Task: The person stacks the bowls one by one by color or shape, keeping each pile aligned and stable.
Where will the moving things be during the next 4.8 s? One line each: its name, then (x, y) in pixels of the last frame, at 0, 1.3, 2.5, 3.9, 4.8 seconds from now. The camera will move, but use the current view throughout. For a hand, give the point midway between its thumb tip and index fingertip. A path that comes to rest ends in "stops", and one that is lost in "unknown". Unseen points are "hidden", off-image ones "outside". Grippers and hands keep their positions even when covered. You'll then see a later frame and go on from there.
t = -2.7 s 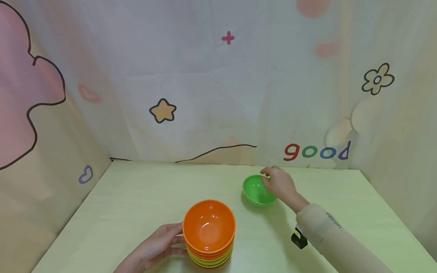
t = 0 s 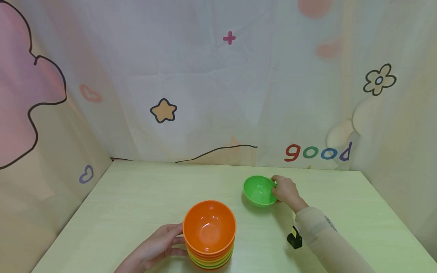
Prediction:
green plastic bowl: (261, 191) (260, 192) (260, 185) (240, 188) (218, 209)
right hand: (271, 183) (270, 183) (268, 174) (248, 173) (225, 186)

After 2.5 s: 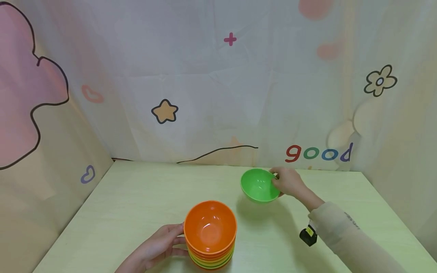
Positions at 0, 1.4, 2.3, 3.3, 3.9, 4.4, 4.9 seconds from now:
green plastic bowl: (260, 186) (240, 189) (218, 209) (211, 222) stops
right hand: (268, 175) (248, 173) (226, 186) (219, 195) stops

